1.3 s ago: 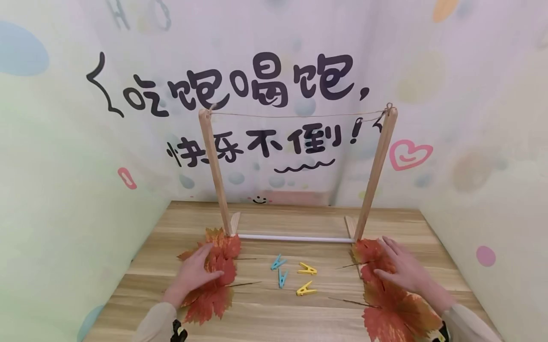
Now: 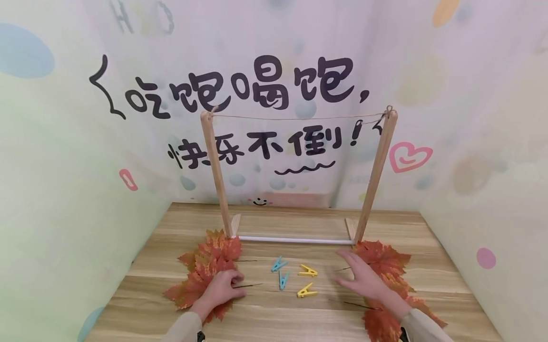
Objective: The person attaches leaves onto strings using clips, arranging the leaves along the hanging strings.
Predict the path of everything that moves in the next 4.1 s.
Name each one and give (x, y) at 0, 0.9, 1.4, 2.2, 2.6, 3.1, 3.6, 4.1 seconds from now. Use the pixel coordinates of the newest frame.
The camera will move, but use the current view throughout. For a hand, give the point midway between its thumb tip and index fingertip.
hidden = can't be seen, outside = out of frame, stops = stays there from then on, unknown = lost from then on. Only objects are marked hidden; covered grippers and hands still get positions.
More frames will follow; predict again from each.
red-orange maple leaf: (195, 293) (195, 294) (201, 298) (211, 285) (215, 276) (223, 261) (235, 239) (242, 217)
yellow clothespin: (308, 271) (308, 271) (308, 271) (306, 270) (304, 270) (306, 268) (310, 260) (305, 245)
left hand: (245, 285) (244, 285) (241, 274) (237, 252) (234, 244) (234, 230) (238, 211) (242, 192)
right hand: (334, 264) (309, 273) (305, 272) (301, 269) (298, 272) (301, 269) (302, 261) (302, 246)

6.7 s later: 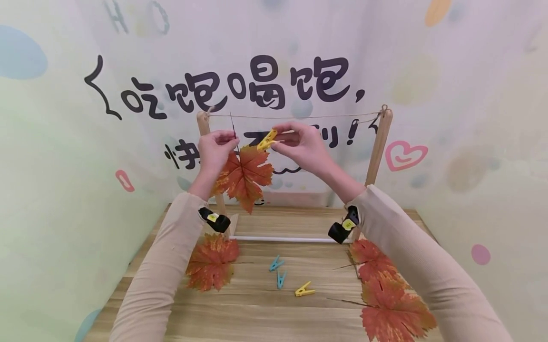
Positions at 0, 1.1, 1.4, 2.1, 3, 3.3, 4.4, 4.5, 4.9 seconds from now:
yellow clothespin: (267, 141) (253, 118) (249, 113) (242, 111) (239, 112) (239, 117) stops
left hand: (237, 136) (236, 136) (236, 136) (236, 135) (236, 136) (235, 137) (234, 149) (236, 155) (241, 179)
right hand: (271, 139) (259, 116) (255, 109) (247, 106) (246, 107) (254, 110) (303, 160) (306, 167) (317, 195)

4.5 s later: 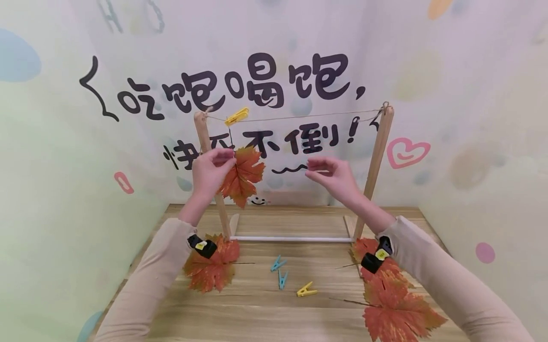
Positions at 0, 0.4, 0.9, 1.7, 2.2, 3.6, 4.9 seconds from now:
red-orange maple leaf: (211, 264) (211, 264) (211, 264) (211, 264) (211, 264) (207, 270) (243, 260)
left hand: (234, 156) (239, 180) (241, 206) (244, 243) (244, 254) (248, 257) (251, 225)
right hand: (306, 167) (317, 196) (314, 235) (307, 275) (306, 283) (306, 289) (310, 285)

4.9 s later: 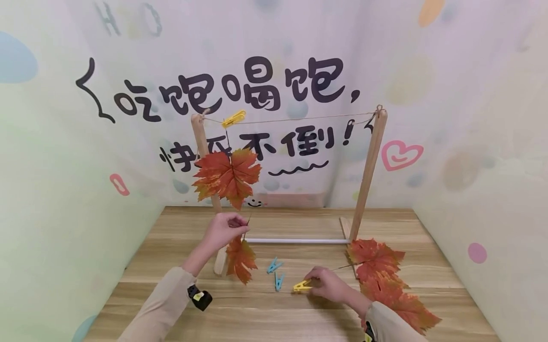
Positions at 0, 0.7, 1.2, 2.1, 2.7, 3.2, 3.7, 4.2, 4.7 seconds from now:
red-orange maple leaf: (240, 258) (260, 252) (262, 242) (262, 228) (267, 204) (268, 188) (267, 179) stops
yellow clothespin: (302, 286) (311, 260) (313, 240) (310, 197) (308, 168) (302, 158) (298, 145) (288, 119) (279, 111)
left hand: (247, 226) (259, 221) (263, 215) (269, 194) (269, 164) (265, 142) (265, 135) stops
right hand: (306, 286) (314, 261) (317, 240) (316, 197) (316, 169) (309, 158) (303, 143) (294, 117) (283, 108)

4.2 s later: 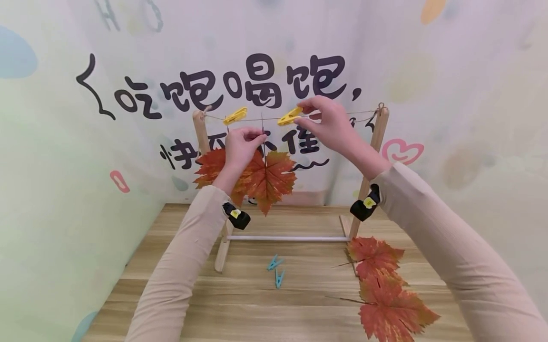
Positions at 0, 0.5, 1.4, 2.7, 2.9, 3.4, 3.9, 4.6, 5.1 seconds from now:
yellow clothespin: (290, 117) (282, 109) (275, 114) (273, 117) stops
left hand: (264, 134) (265, 135) (261, 136) (261, 137) (259, 138) (258, 152) (265, 186) (263, 224) (264, 239)
right hand: (296, 115) (285, 105) (273, 110) (271, 112) (274, 114) (294, 151) (315, 196) (331, 236) (332, 261)

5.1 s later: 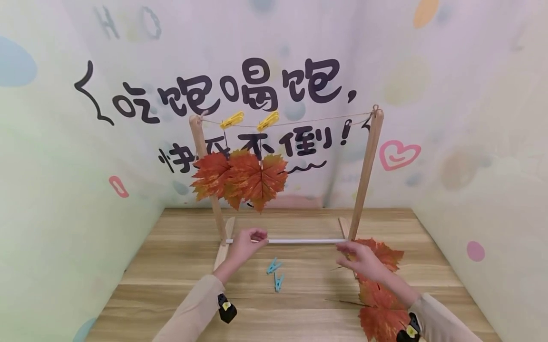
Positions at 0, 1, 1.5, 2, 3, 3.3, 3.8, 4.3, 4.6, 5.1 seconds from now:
red-orange maple leaf: (385, 312) (385, 312) (395, 306) (390, 313) (376, 319) (376, 319) (375, 317) (370, 304) (365, 285) (357, 268)
blue clothespin: (278, 283) (278, 283) (278, 283) (278, 283) (279, 281) (280, 277) (281, 270) (283, 255) (284, 242) (283, 220)
left hand: (267, 238) (273, 261) (273, 266) (272, 270) (280, 278) (279, 277) (282, 271) (284, 252) (285, 237) (283, 214)
right hand: (334, 254) (339, 294) (337, 300) (336, 298) (336, 288) (336, 289) (334, 285) (330, 267) (329, 250) (322, 232)

